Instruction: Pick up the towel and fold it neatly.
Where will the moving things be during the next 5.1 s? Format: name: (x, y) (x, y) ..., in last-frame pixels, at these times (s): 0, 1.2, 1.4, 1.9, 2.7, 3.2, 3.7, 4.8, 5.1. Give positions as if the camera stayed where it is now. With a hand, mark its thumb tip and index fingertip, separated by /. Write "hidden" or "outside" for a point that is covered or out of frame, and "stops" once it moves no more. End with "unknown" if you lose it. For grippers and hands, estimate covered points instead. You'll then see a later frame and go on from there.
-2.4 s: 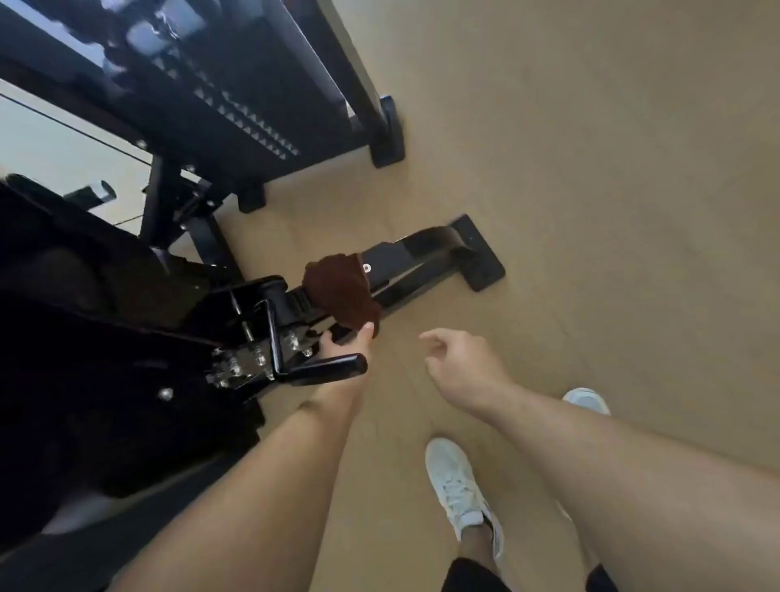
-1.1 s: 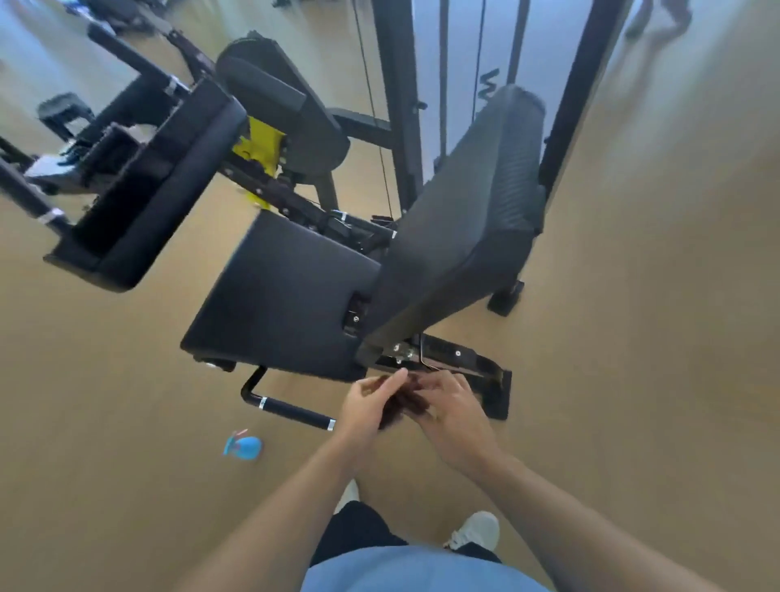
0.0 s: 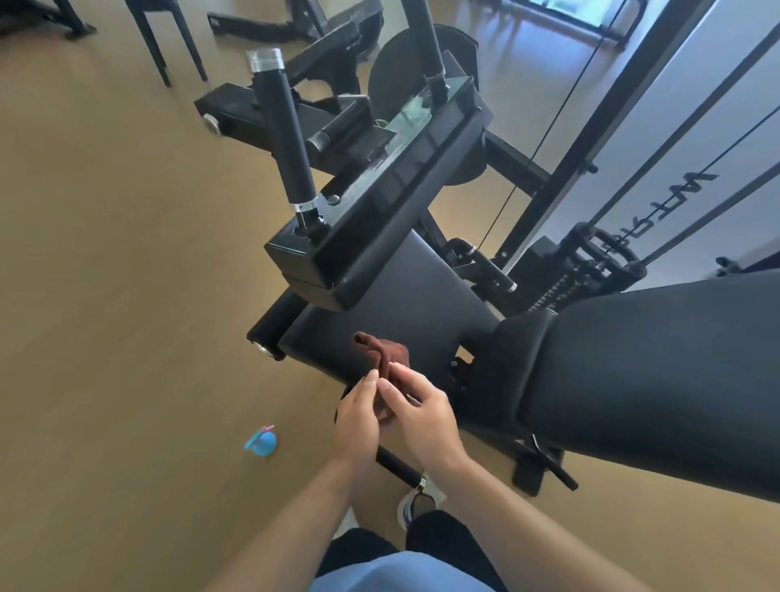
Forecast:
brown towel: (384, 358) (398, 369) (406, 347) (417, 324) (380, 362) (408, 383) (411, 381) (360, 405) (370, 408)
left hand: (373, 373)/(393, 375) (326, 353)/(336, 368) (340, 330)/(348, 347) (418, 345)/(415, 331) (360, 356)/(407, 359) (409, 398)/(378, 353) (376, 349)/(383, 365) (374, 337)/(375, 355) (323, 352)/(327, 373)
right hand: (378, 381)/(383, 362) (448, 348)/(439, 333) (462, 313)/(462, 311) (425, 337)/(417, 337) (388, 361)/(382, 351) (433, 344)/(425, 361) (449, 341)/(430, 362) (399, 450)/(399, 438) (425, 419)/(435, 419)

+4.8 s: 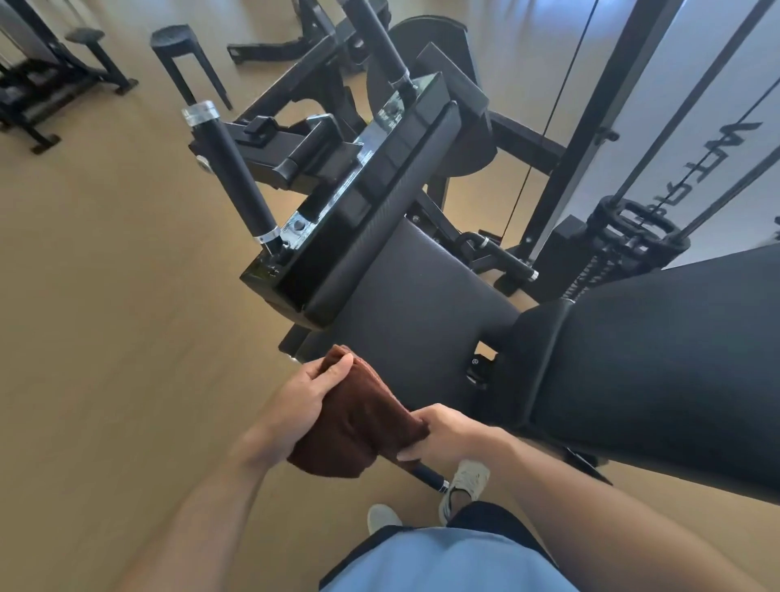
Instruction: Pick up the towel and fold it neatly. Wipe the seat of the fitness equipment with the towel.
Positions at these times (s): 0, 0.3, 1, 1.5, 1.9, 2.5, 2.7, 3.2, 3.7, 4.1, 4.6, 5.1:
brown towel: (353, 417) (367, 419) (380, 431) (396, 440) (359, 350) (318, 366) (317, 363) (355, 318) (379, 329) (412, 354) (407, 299) (452, 391)
left hand: (349, 354)/(357, 370) (312, 369)/(321, 388) (357, 373)/(385, 381) (383, 398)/(388, 406) (345, 339)/(343, 337) (308, 323)/(301, 311) (306, 314)/(300, 304) (333, 327)/(328, 312) (367, 336)/(360, 315) (368, 342)/(364, 323) stops
right hand: (396, 460)/(398, 446) (422, 428)/(435, 426) (390, 397)/(368, 370) (412, 427)/(408, 432) (374, 342)/(375, 331) (316, 385)/(302, 363) (320, 377)/(302, 360) (366, 327)/(364, 310) (369, 349)/(368, 324) (399, 362)/(408, 340) (392, 310)/(386, 292) (443, 395)/(451, 376)

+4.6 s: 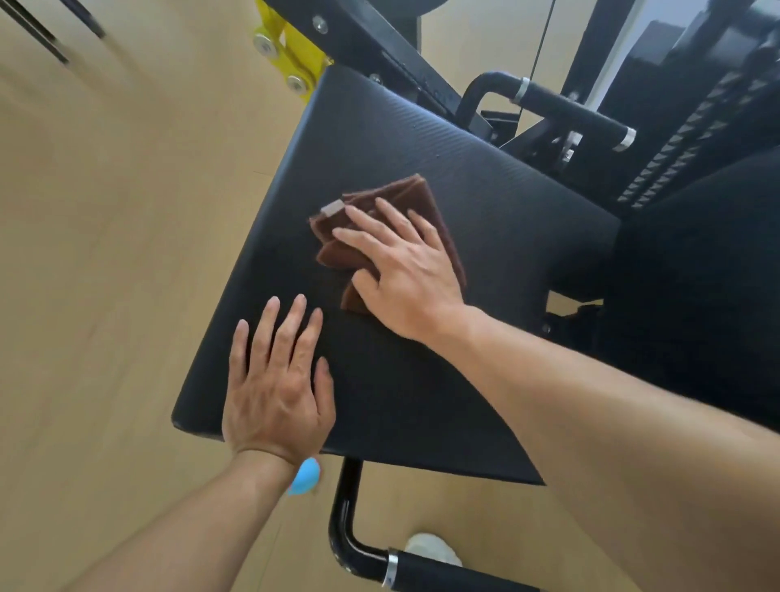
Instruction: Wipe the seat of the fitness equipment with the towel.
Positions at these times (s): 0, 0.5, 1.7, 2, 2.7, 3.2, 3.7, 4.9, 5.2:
brown towel: (388, 238) (523, 413) (393, 378) (426, 301) (534, 199) (365, 162) (413, 122) (582, 201) (459, 179)
left hand: (317, 358)/(306, 310) (321, 363)/(308, 309) (318, 365)/(305, 311) (317, 368)/(307, 313) (380, 319)/(394, 276) (412, 303)/(400, 264) (414, 309)/(404, 262) stops
right hand: (359, 271)/(338, 233) (508, 428)/(511, 378) (346, 407)/(376, 349) (407, 312)/(418, 270) (502, 205)/(537, 177) (352, 209)/(330, 175) (394, 135)/(398, 111) (553, 232)/(590, 191) (469, 214)/(441, 161)

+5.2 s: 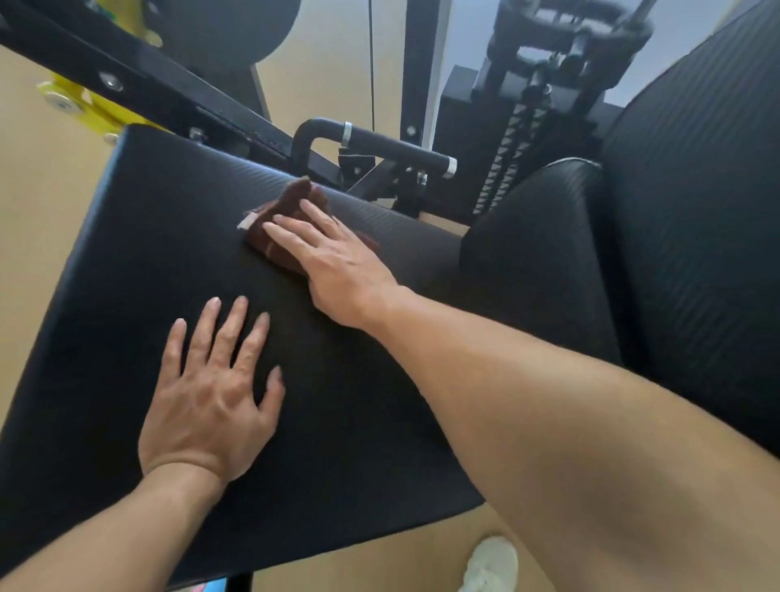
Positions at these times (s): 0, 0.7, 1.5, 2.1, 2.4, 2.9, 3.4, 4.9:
brown towel: (296, 227) (373, 279) (294, 183) (264, 184) (252, 208) (105, 211) (303, 208) (193, 389)
left hand: (273, 372)/(252, 318) (270, 372)/(249, 319) (270, 369)/(252, 316) (272, 371)/(253, 328) (270, 373)/(254, 331) (274, 380)/(258, 328) (271, 370)/(256, 318) outside
right hand: (315, 260)/(273, 212) (371, 304)/(365, 240) (302, 220)/(267, 175) (193, 233)/(164, 186) (152, 219)/(152, 184) (109, 223)/(113, 190) (346, 214)/(336, 179) (232, 394)/(210, 324)

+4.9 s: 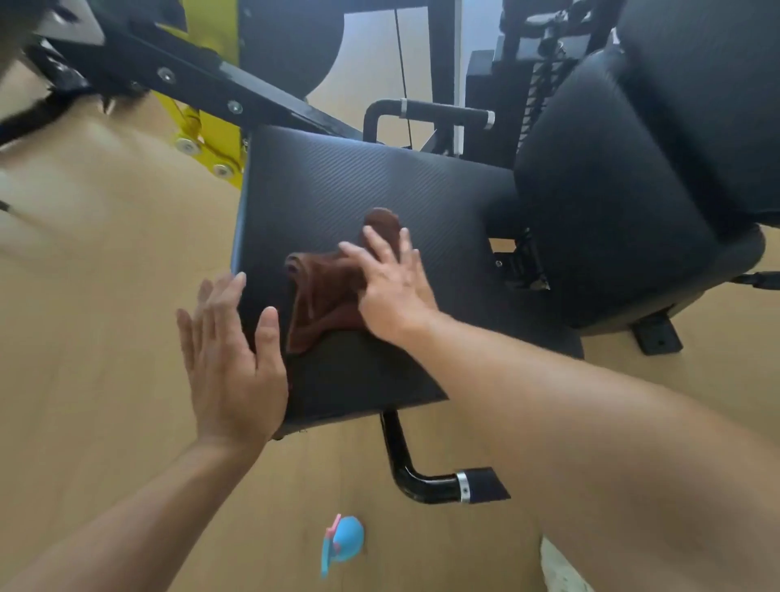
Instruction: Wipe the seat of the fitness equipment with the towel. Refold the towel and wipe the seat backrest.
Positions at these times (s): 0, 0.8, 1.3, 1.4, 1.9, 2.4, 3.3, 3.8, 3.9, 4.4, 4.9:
brown towel: (339, 287) (515, 363) outside hidden outside outside outside outside outside outside outside
left hand: (259, 313)/(237, 279) (424, 512)/(392, 469) outside unknown
right hand: (367, 287)/(344, 237) (520, 382)/(529, 357) unknown

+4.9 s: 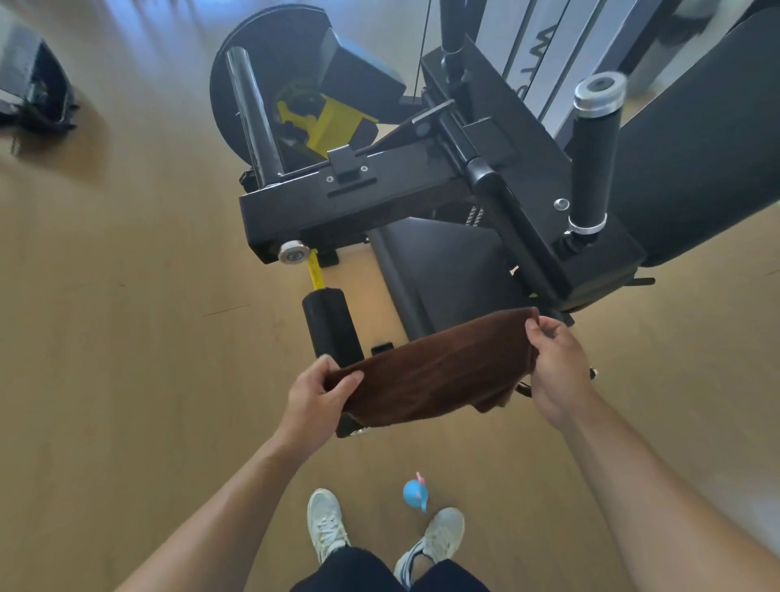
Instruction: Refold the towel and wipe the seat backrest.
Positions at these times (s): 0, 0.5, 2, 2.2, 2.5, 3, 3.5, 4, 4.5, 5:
brown towel: (439, 370) (415, 414) (434, 334) (424, 309) (409, 279) (380, 238) (389, 252) (448, 367) (411, 275) (388, 240)
left hand: (357, 370)/(345, 390) (421, 366)/(417, 376) (409, 344)/(404, 336) (405, 323)/(410, 321) (392, 304)/(380, 299) (383, 305)/(373, 296) (382, 316)/(372, 306) (403, 323)/(394, 312) (390, 291)/(378, 283) (429, 292)/(391, 273)
right hand: (532, 320)/(522, 321) (419, 420)/(398, 409) (417, 340)/(438, 307) (406, 321)/(414, 292) (394, 288)/(397, 259) (370, 237)/(377, 206) (379, 269)/(373, 241) (426, 401)/(434, 351) (393, 278)/(402, 248) (375, 233)/(386, 206)

